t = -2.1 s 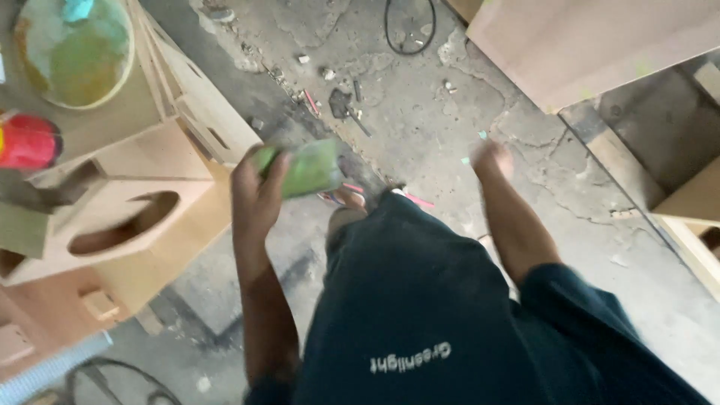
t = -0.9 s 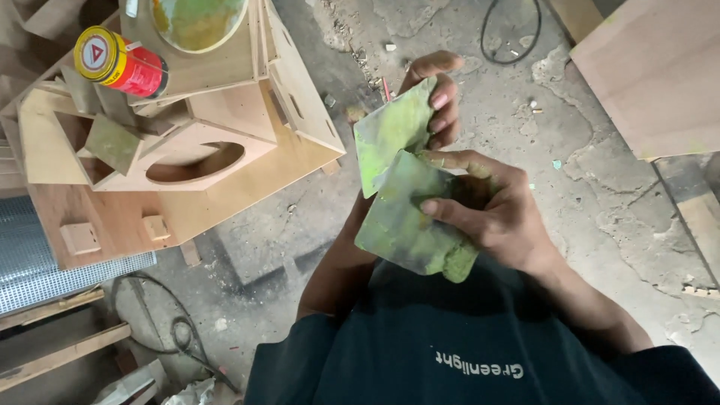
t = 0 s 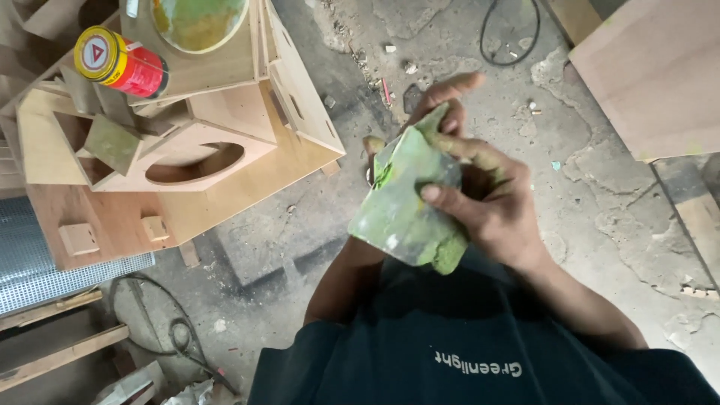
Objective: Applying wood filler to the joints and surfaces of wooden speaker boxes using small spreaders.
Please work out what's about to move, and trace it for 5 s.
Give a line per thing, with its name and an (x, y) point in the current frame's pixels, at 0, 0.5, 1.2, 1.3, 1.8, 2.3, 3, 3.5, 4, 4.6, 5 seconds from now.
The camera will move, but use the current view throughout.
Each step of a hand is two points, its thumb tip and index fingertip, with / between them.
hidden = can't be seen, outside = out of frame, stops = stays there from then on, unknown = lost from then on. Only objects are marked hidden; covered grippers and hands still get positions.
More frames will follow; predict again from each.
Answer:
wide green-stained spreader with a lump of dried filler: (407, 202) (414, 197) (432, 188) (434, 194) (424, 202) (443, 145) (467, 142) (472, 146) (471, 172) (477, 164) (480, 163)
narrow green-stained rectangular spreader: (403, 137) (407, 138) (378, 163) (385, 162) (381, 142) (396, 119) (419, 85) (429, 124) (426, 142) (418, 129) (423, 144)
left hand: (410, 130)/(472, 77) (417, 131)/(472, 59) (341, 131)/(420, 72) (344, 131)/(416, 74) (359, 102)/(395, 62) (395, 88)/(405, 60) (399, 106)/(406, 109) (429, 131)/(424, 158) (438, 138)/(427, 166) (399, 120)/(415, 99) (422, 140)/(431, 163)
right hand: (427, 200)/(425, 153) (418, 194)/(420, 143) (441, 181)/(438, 135) (432, 184)/(436, 141) (417, 195)/(421, 154) (478, 137)/(490, 93) (477, 131)/(503, 89) (483, 136)/(503, 98) (472, 166)/(482, 131) (476, 157)/(494, 121) (482, 152)/(502, 117)

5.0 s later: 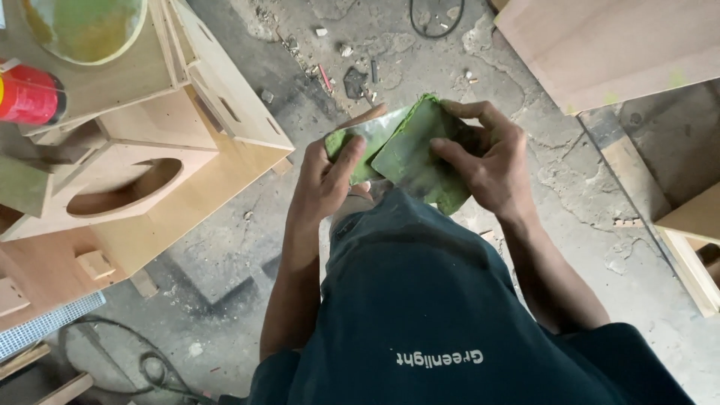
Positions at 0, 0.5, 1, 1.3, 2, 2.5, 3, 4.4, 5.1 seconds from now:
wide green-stained spreader with a lump of dried filler: (423, 154) (433, 165) (420, 168) (403, 179) (455, 115) (438, 126) (423, 152) (431, 127) (492, 186)
narrow green-stained rectangular spreader: (362, 144) (363, 169) (360, 170) (362, 162) (355, 127) (375, 124) (372, 120) (318, 128) (318, 102)
left hand: (361, 141)/(374, 162) (351, 151)/(342, 186) (345, 141)/(339, 184) (353, 134)/(348, 178) (333, 123)/(328, 124) (362, 125)/(354, 123) (367, 113)/(339, 103) (315, 123)/(306, 123) (300, 108)/(295, 90)
right hand: (423, 143)/(437, 104) (438, 156)/(445, 116) (420, 165)/(428, 125) (404, 175)/(408, 137) (473, 110)/(500, 90) (444, 134)/(470, 123) (420, 151)/(439, 136) (445, 123)/(459, 102) (503, 178)/(515, 161)

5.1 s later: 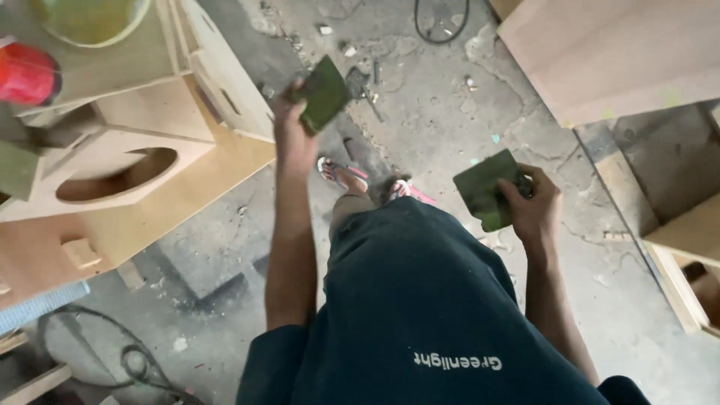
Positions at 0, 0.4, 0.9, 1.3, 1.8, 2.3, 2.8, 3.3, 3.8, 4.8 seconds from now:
wide green-stained spreader with a lump of dried filler: (489, 189) (378, 197) (352, 188) (388, 201) (368, 193) (366, 191) (407, 109) (178, 85) (81, 249) outside
narrow green-stained rectangular spreader: (321, 94) (318, 116) (321, 138) (324, 157) (340, 142) (351, 136) (363, 189) (273, 123) (101, 234) outside
left hand: (303, 99)/(299, 81) (298, 92)/(362, 59) (326, 144)/(403, 65) (289, 131)/(419, 83) (313, 146)/(418, 73) (319, 124)/(411, 75) (364, 138)/(387, 135) (222, 117)/(243, 129) (106, 267)/(92, 259) outside
right hand: (501, 181)/(514, 166) (392, 187)/(387, 143) (376, 168)/(372, 125) (397, 190)/(396, 154) (376, 172)/(380, 145) (377, 161)/(382, 131) (444, 90)/(457, 52) (315, 150)/(291, 91) (97, 218)/(95, 215) outside

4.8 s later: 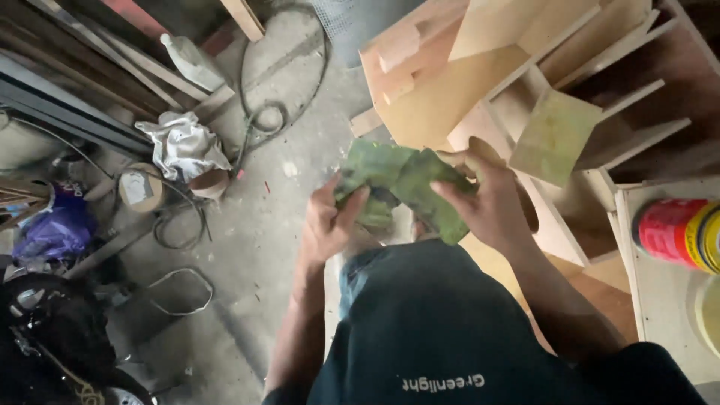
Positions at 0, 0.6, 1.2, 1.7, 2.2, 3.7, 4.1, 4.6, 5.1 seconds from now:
wide green-stained spreader with a lump of dried filler: (371, 180) (321, 72) (350, 67) (356, 44) (393, 169) (371, 183) (239, 249) (80, 286) (69, 275)
narrow green-stained rectangular spreader: (432, 191) (363, 109) (398, 149) (315, 155) (373, 255) (345, 266) (267, 245) (89, 267) (53, 337)
left hand: (369, 178)/(360, 193) (319, 75)/(331, 84) (333, 47)/(360, 17) (403, 40)/(437, 30) (440, 178)/(496, 187) (447, 205)/(494, 199) (334, 199)/(397, 179) (108, 242)/(204, 211) (33, 272)/(156, 250)
right hand: (431, 184)/(440, 162) (371, 100)/(382, 81) (411, 145)/(440, 140) (324, 149)/(353, 121) (374, 244)/(406, 220) (360, 250)/(381, 228) (277, 234)/(299, 206) (95, 258)/(116, 234) (51, 328)/(63, 304)

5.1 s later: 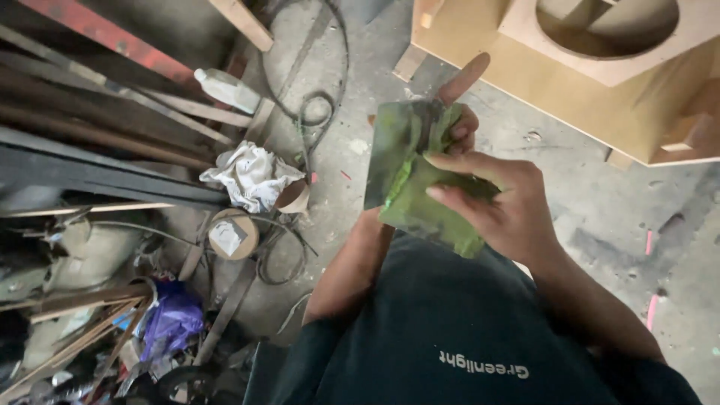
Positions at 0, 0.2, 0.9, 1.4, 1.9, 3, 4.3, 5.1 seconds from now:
wide green-stained spreader with a lump of dried filler: (403, 144) (426, 132) (427, 95) (376, 102) (346, 181) outside outside outside
narrow green-stained rectangular spreader: (436, 205) (428, 202) (500, 138) (492, 188) (567, 182) outside outside outside
left hand: (410, 109)/(484, 63) (400, 123)/(482, 75) (410, 87)/(396, 85) (366, 109)/(352, 99) (343, 193)/(330, 184) outside outside outside
right hand: (430, 194)/(430, 160) (437, 178)/(445, 142) (510, 130)/(525, 128) (491, 171)/(495, 156) (585, 170)/(589, 164) outside outside outside

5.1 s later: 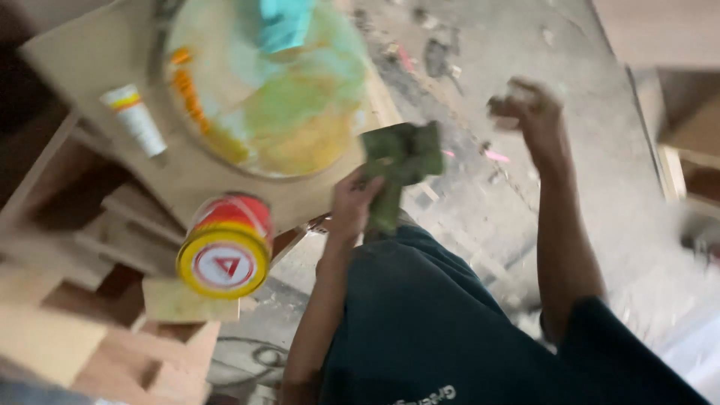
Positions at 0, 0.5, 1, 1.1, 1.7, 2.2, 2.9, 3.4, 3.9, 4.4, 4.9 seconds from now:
wide green-stained spreader with a lump of dried filler: (403, 152) (319, 13) (323, 20) (311, 31) (352, 96) (319, 43) (362, 131) (245, 105) (367, 132) (334, 89) (346, 118)
narrow green-stained rectangular spreader: (384, 205) (330, 183) (323, 184) (322, 185) (337, 231) (329, 203) (341, 237) (342, 230) (313, 192) (307, 191) (307, 189)
left hand: (383, 179)/(383, 162) (315, 171)/(318, 163) (306, 175)/(306, 162) (304, 175)/(308, 165) (320, 221)/(319, 205) (314, 196)/(314, 182) (321, 221)/(321, 215) (323, 221)/(326, 206) (294, 189)/(295, 170) (287, 188)/(291, 171) (278, 191)/(269, 170)
right hand: (508, 95)/(510, 80) (323, 12)/outside (324, 17)/(310, 12) (324, 29)/(309, 21) (368, 93)/(342, 91) (342, 47)/(315, 47) (368, 131)/(343, 128) (265, 92)/(238, 99) (386, 140)/(355, 134) (339, 93)/(328, 93) (347, 115)/(343, 110)

